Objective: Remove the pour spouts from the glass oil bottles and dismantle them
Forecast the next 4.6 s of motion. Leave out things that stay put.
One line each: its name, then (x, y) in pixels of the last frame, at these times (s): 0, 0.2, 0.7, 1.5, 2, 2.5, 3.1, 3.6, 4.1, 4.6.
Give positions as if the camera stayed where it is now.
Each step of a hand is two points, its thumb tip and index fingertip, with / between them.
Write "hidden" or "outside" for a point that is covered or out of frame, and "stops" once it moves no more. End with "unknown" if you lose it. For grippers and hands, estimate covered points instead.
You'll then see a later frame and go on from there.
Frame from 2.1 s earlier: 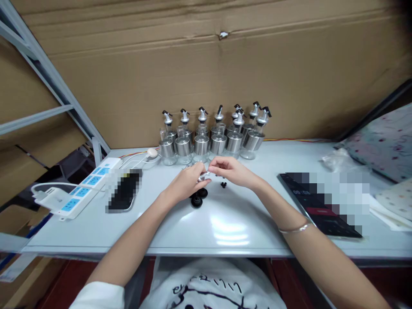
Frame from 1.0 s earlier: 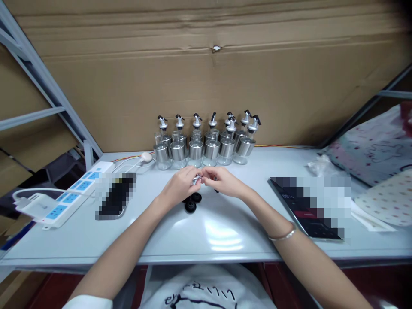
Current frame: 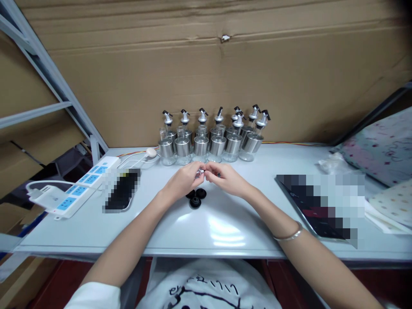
tiny black spout cap: hidden hidden hidden (218, 169) (221, 182) (221, 184) (222, 189) stops
left hand: (202, 175)/(205, 173) (203, 175)/(205, 173) (203, 174)/(205, 174) (203, 171)/(204, 173) (203, 172)/(204, 174) (203, 173)/(204, 175) (204, 174)/(204, 176) (204, 173)/(204, 176) (199, 164)/(200, 166) (202, 166)/(206, 161)
right hand: (206, 173)/(207, 178) (206, 172)/(208, 179) (204, 171)/(205, 175) (218, 170)/(221, 175) (222, 181)/(220, 184) (219, 182)/(224, 187) (221, 190)/(223, 192) (223, 195)/(223, 194) (204, 177)/(200, 179) (208, 168)/(212, 168)

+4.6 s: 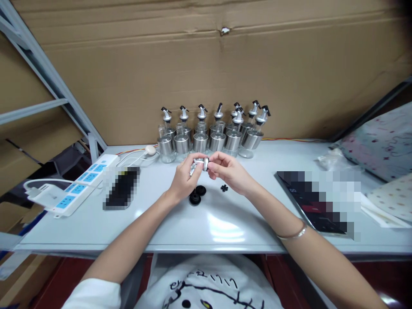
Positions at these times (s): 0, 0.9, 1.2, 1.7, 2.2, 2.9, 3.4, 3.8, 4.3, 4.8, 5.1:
left hand: (202, 163)/(205, 158) (210, 172)/(210, 163) (208, 169)/(208, 162) (206, 166)/(206, 160) (205, 170)/(207, 157) (207, 172)/(207, 160) (205, 170)/(204, 158) (202, 166)/(203, 159) stops
right hand: (208, 164)/(212, 164) (207, 165)/(212, 166) (206, 167)/(212, 167) (206, 171)/(205, 176) (210, 157)/(208, 170) (207, 163)/(208, 163) (207, 166)/(209, 165) (207, 169)/(204, 168) (209, 164)/(211, 154) (204, 164)/(209, 162) (206, 165)/(208, 163)

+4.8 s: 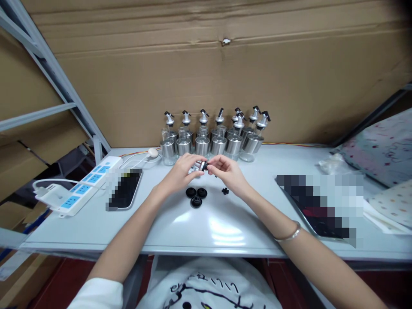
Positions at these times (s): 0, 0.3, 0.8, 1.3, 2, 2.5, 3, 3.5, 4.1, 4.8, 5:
silver pour spout body: (200, 165) (198, 164) (188, 154) (180, 162) (183, 167) (180, 165) (181, 164) (180, 165) (185, 168) hidden hidden
round black spout stopper: (206, 166) (206, 164) (210, 162) (207, 213) (185, 222) (207, 209) (212, 210) (207, 204) stops
glass oil bottle with steel sleeve: (234, 146) (234, 146) (234, 146) (234, 146) (234, 146) (234, 146) (234, 146) (234, 146) (234, 146) (237, 145) (245, 148)
silver pour spout body: (239, 123) (239, 123) (239, 123) (239, 123) (239, 123) (239, 123) (239, 123) (239, 123) (239, 123) (240, 122) (251, 123)
black spout lever: hidden hidden hidden hidden hidden hidden hidden hidden hidden (240, 116) (252, 116)
left hand: (203, 173)/(207, 163) (203, 171)/(206, 161) (190, 157)/(190, 152) (184, 164)/(181, 159) (184, 168)/(184, 165) (179, 166)/(182, 163) (181, 166)/(182, 163) (182, 165)/(183, 164) (183, 165)/(184, 158) (186, 165)/(188, 161) (187, 161)/(191, 156)
right hand: (206, 167)/(210, 165) (208, 168)/(209, 165) (213, 167)/(208, 166) (209, 190)/(210, 189) (190, 228)/(188, 220) (210, 210)/(209, 209) (215, 208)/(204, 200) (211, 205)/(207, 203) (208, 189)/(206, 188) (236, 127)/(238, 125) (247, 129)/(249, 126)

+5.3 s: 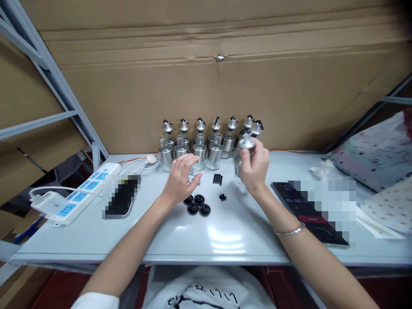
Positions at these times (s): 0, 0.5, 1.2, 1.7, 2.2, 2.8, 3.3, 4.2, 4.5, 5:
glass oil bottle with steel sleeve: (242, 167) (233, 185) (232, 185) (232, 185) (232, 185) (232, 184) (235, 173) (234, 158) stops
silver pour spout body: (247, 142) (209, 175) (207, 176) (207, 175) (207, 175) (207, 173) (203, 172) (200, 173) (200, 175) (203, 179)
black spout lever: (247, 136) (204, 171) (202, 171) (202, 171) (202, 172) (204, 174) (199, 171) (197, 172) (196, 172) (202, 172)
left hand: (199, 174)/(201, 160) (207, 178)/(206, 171) (205, 176)/(197, 181) (206, 177)/(196, 181) (207, 178)/(197, 179) (207, 179)/(198, 180) (203, 175)/(194, 178) (201, 174)/(193, 177) (199, 174)/(196, 177) (209, 178)/(202, 177)
right hand: (244, 150)/(243, 140) (211, 183)/(208, 170) (208, 184)/(203, 169) (207, 183)/(205, 173) (207, 182)/(207, 175) (208, 181)/(207, 172) (234, 154)/(237, 145) (233, 164)/(231, 144) (224, 162)/(221, 149) (209, 178)/(204, 176)

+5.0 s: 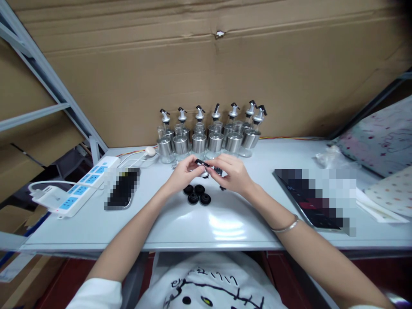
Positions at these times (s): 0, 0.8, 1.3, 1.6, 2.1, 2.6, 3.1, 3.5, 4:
silver pour spout body: (202, 168) (204, 182) (190, 163) stops
black spout lever: (201, 162) (212, 161) (227, 161) (231, 172) (224, 171) (224, 170) (222, 169) (221, 169) (220, 171)
left hand: (209, 168)/(201, 167) (210, 194)/(215, 180) (204, 166)/(197, 159) stops
right hand: (209, 167)/(204, 166) (219, 162)/(209, 162) (232, 159)/(229, 161) (234, 171)/(237, 177) (225, 171)/(230, 179) (225, 167)/(227, 172) (221, 166)/(220, 164) (221, 166)/(219, 166) (216, 167)/(215, 167)

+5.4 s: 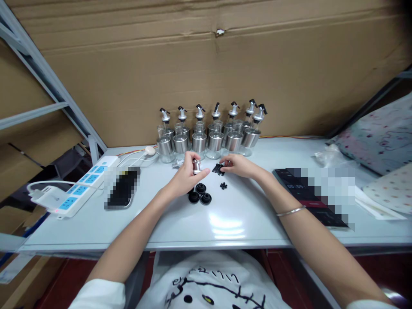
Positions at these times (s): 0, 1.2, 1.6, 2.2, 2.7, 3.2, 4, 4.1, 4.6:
silver pour spout body: (196, 167) (199, 170) (203, 165) (200, 164) (199, 165) (205, 163) (200, 163) stops
tiny black spout cap: hidden hidden (209, 165) (220, 178) (221, 181) (222, 183) (222, 183) (222, 183) hidden
left hand: (208, 170)/(199, 162) (206, 172)/(203, 170) (205, 168)/(204, 167) (204, 167)/(202, 166) (203, 166)/(200, 166) (203, 164)/(200, 165) (206, 170)/(205, 160) (206, 169)/(205, 162) (206, 166)/(207, 163)
right hand: (221, 170)/(219, 165) (204, 161)/(209, 170) (208, 156)/(215, 170) (223, 180)/(220, 181) (217, 180)/(225, 184) (210, 159)/(208, 167) (204, 164)/(206, 164) (203, 163)/(206, 164) (207, 166)/(208, 165)

